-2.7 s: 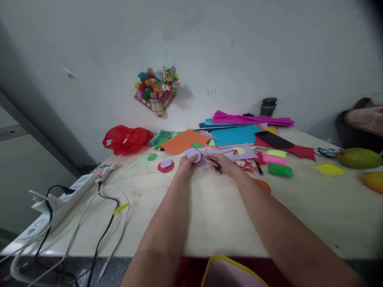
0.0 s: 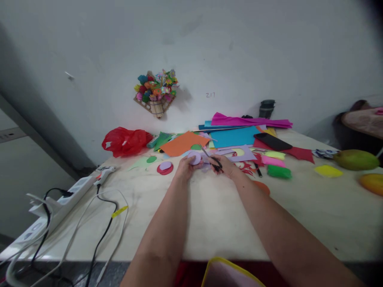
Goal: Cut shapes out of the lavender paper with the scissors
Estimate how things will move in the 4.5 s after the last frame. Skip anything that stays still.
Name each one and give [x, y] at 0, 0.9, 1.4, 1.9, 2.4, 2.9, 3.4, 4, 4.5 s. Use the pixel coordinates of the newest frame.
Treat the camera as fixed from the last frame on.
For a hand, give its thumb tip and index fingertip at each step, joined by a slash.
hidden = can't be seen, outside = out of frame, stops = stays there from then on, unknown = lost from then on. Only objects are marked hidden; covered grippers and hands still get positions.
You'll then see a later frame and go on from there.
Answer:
left hand: [197, 156]/[197, 155] [206, 160]/[202, 159] [202, 155]/[199, 156] [200, 155]/[197, 155] stops
right hand: [206, 159]/[209, 163] [204, 158]/[209, 153] [202, 161]/[206, 159] [203, 162]/[208, 166] [203, 164]/[207, 166] [200, 163]/[207, 166] stops

